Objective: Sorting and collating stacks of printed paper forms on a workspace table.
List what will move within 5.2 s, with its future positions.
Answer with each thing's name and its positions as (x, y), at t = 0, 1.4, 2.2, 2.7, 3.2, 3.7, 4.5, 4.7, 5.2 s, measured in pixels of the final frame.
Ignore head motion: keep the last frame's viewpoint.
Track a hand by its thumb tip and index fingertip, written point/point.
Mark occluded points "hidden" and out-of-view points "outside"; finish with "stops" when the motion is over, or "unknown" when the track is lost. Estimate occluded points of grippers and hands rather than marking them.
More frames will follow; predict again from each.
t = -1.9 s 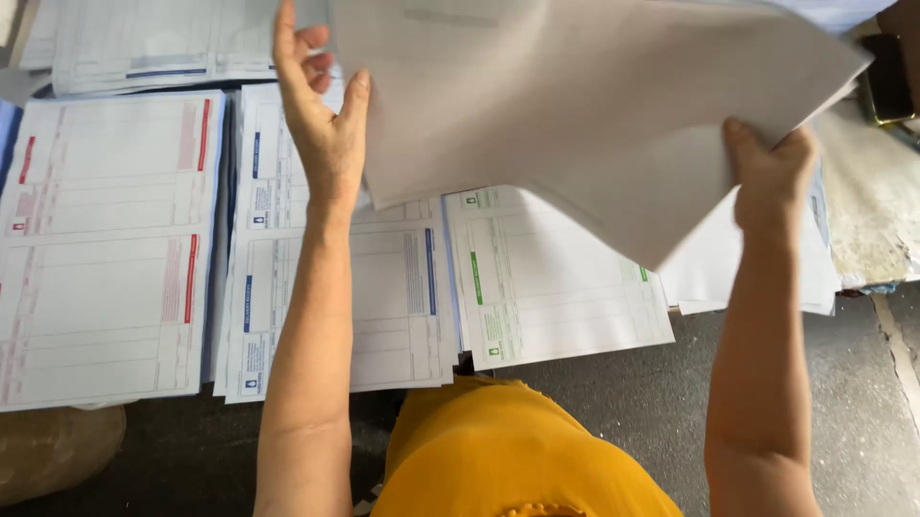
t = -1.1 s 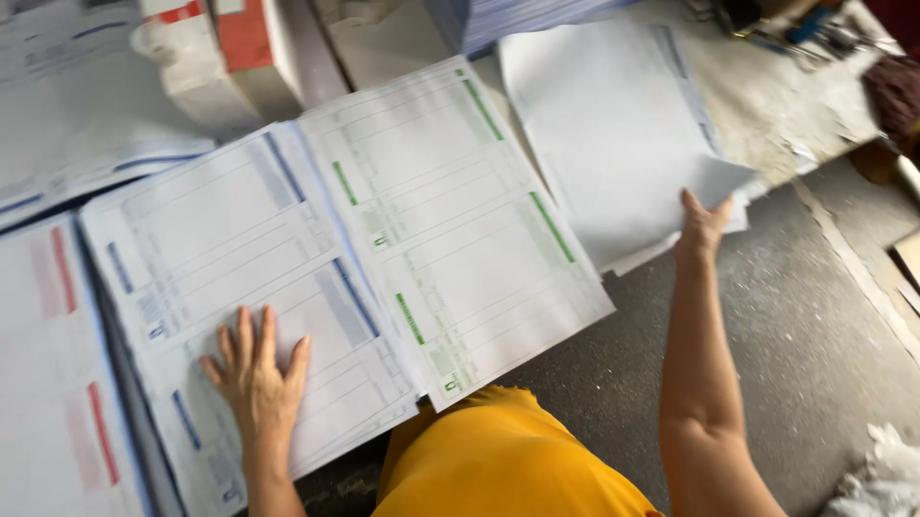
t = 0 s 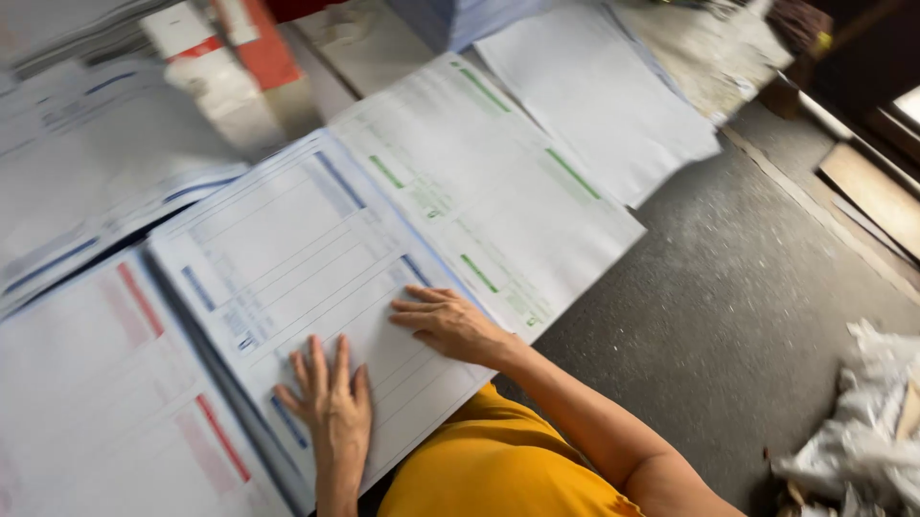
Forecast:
sheaf of forms with yellow-marked top sheet: hidden outside outside outside outside outside outside (144, 392) (175, 365)
left hand: (364, 366)/(342, 337) outside outside outside outside outside outside outside outside
right hand: (413, 338)/(390, 317) (162, 513)/(130, 500) outside outside outside outside (147, 504)/outside (284, 502)/(281, 489) (291, 495)/(291, 478)

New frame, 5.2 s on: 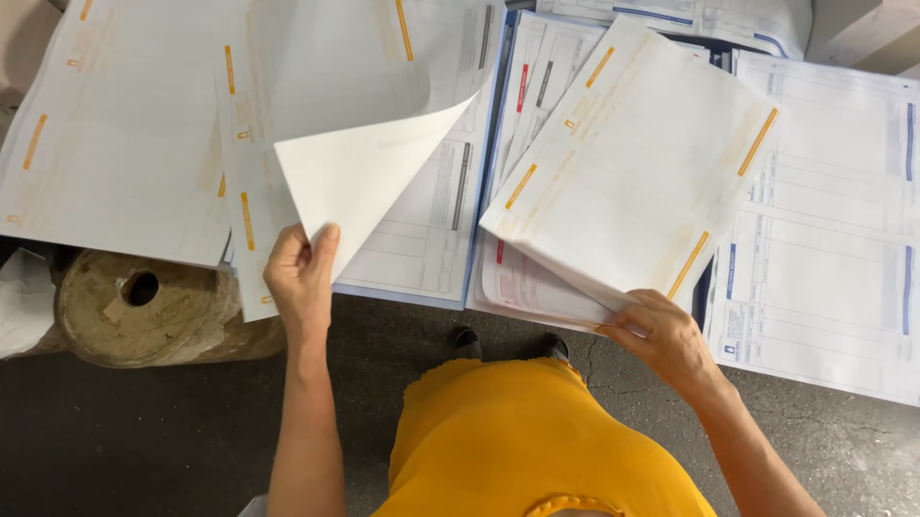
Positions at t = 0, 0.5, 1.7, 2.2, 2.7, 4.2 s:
sheaf of forms with yellow-marked top sheet: (632, 172) (660, 186) (840, 242) outside outside outside
set of forms with yellow-marked top sheet: (338, 144) (572, 168) (805, 224) outside outside outside
left hand: (335, 230)/(336, 243) (473, 231)/(465, 196) (581, 277)/(552, 239) (800, 376)/(811, 354) (806, 362)/(784, 354) outside
right hand: (609, 330)/(612, 318) (735, 246)/(762, 196) (821, 357)/(824, 343) outside outside outside

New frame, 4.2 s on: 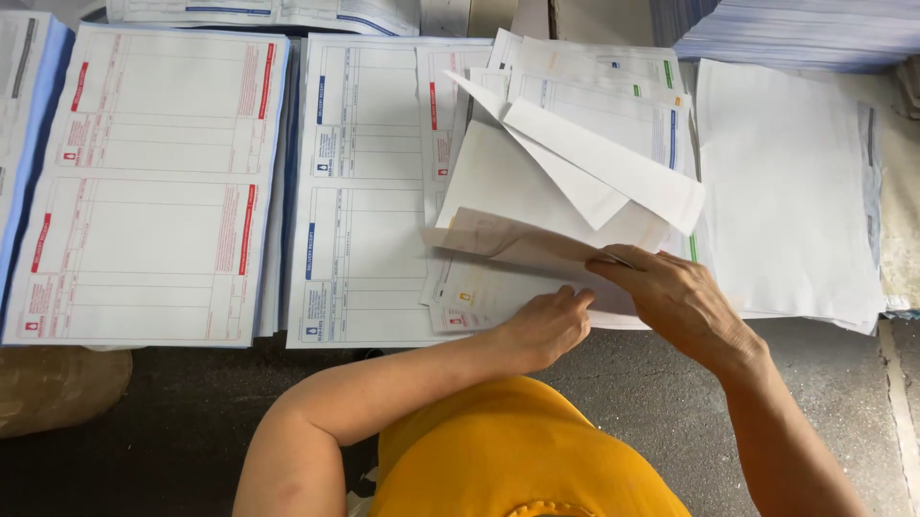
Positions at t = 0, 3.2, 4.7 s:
sheaf of forms with yellow-marked top sheet: (575, 187) hidden (526, 205)
set of forms with yellow-marked top sheet: hidden outside (45, 205)
left hand: (572, 331)/(569, 327) outside/(1, 320) (190, 331)/(187, 327)

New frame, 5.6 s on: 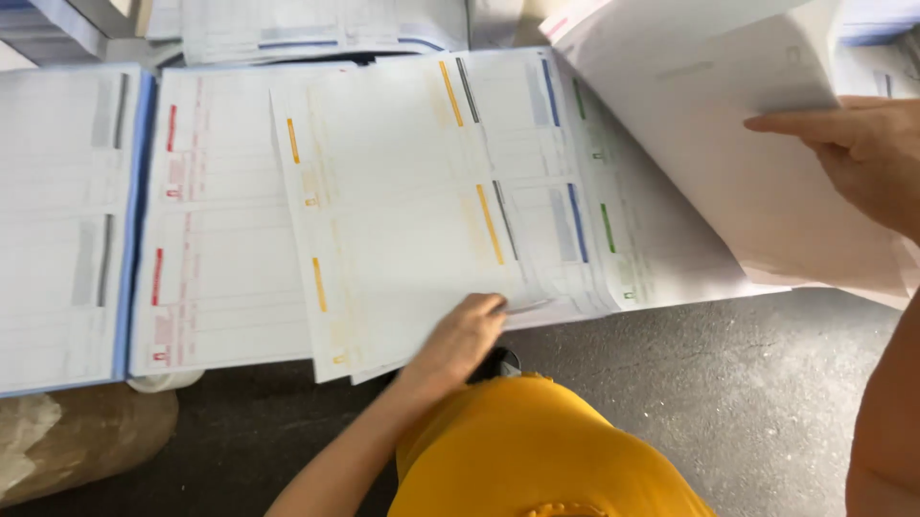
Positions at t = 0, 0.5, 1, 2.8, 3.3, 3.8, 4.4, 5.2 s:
sheaf of forms with yellow-marked top sheet: (733, 136) (741, 138) (880, 32) (697, 50) (683, 57) (648, 78) (707, 170) (708, 107)
set of forms with yellow-marked top sheet: (402, 215) (412, 208) (518, 198) hidden hidden hidden hidden hidden
blue-marked form sheet: hidden hidden hidden (499, 201) (522, 279) stops
left hand: (501, 321)/(501, 306) (484, 295)/(466, 311) (609, 298)/(632, 283) (502, 291)/(527, 254) (494, 192)/(444, 143) (405, 77)/outside (439, 152)/(383, 89) (512, 65)/(463, 16)
right hand: (796, 136)/(760, 128) (816, 155)/(785, 141) (899, 181)/(877, 162) (827, 12)/outside unknown

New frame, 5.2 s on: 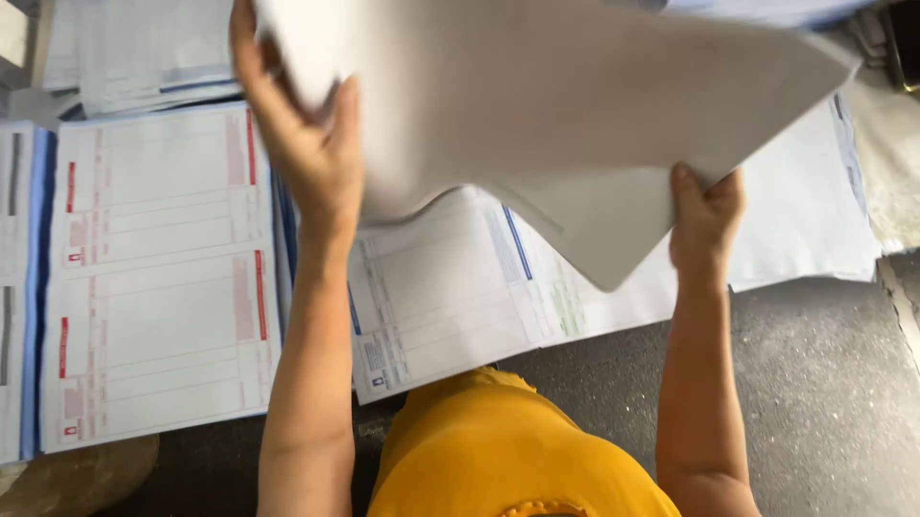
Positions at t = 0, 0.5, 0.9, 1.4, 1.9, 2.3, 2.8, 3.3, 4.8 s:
sheaf of forms with yellow-marked top sheet: (561, 122) (783, 142) (774, 157) (762, 165) (762, 165) (762, 165) hidden hidden hidden
blue-marked form sheet: (438, 287) (429, 215) (418, 213) (414, 216) (412, 220) (409, 218) (424, 212) (424, 212) hidden
left hand: (361, 89)/(286, 45) (536, 265)/(532, 253) (525, 277)/(537, 256) (483, 379)/(487, 301) (475, 378)/(488, 309) (470, 377)/(479, 312) (400, 334)/(398, 301) outside outside
right hand: (678, 176)/(695, 156) (818, 256)/(843, 244) (815, 250)/(836, 258) (613, 224)/(633, 191) (508, 234)/(514, 190) (503, 237)/(503, 206) (425, 213)/(447, 220) (127, 330)/(110, 322) outside

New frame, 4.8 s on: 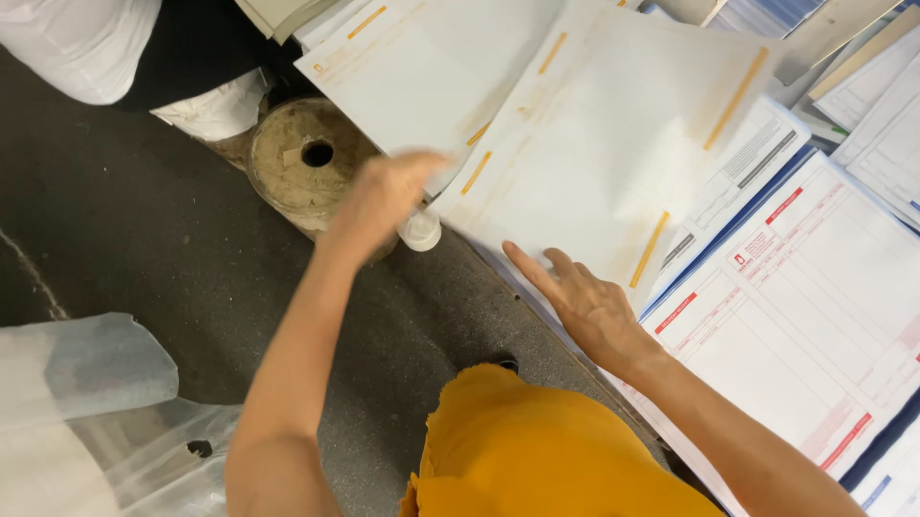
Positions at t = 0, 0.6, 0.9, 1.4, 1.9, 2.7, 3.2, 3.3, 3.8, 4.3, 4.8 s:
set of forms with yellow-marked top sheet: (604, 158) (641, 192) (642, 190) (720, 197) (854, 348) (895, 422) outside outside outside outside outside
set of forms with yellow-marked top sheet: (417, 65) (448, 60) (443, 75) (523, 113) (629, 174) (710, 232) (840, 379) (845, 376) (800, 350) outside outside
left hand: (430, 181)/(454, 171) (384, 144)/(384, 142) (377, 148)/(373, 142) (513, 210)/(534, 210) (537, 307)/(553, 294) (638, 315)/(660, 307) (714, 485)/(731, 480) (716, 474)/(721, 467) (696, 419)/(669, 413) (889, 511)/outside outside
right hand: (573, 296)/(514, 245) (552, 314)/(552, 300) (550, 309)/(555, 303) (778, 272)/(809, 248) (728, 475)/(742, 468) outside outside outside outside outside outside

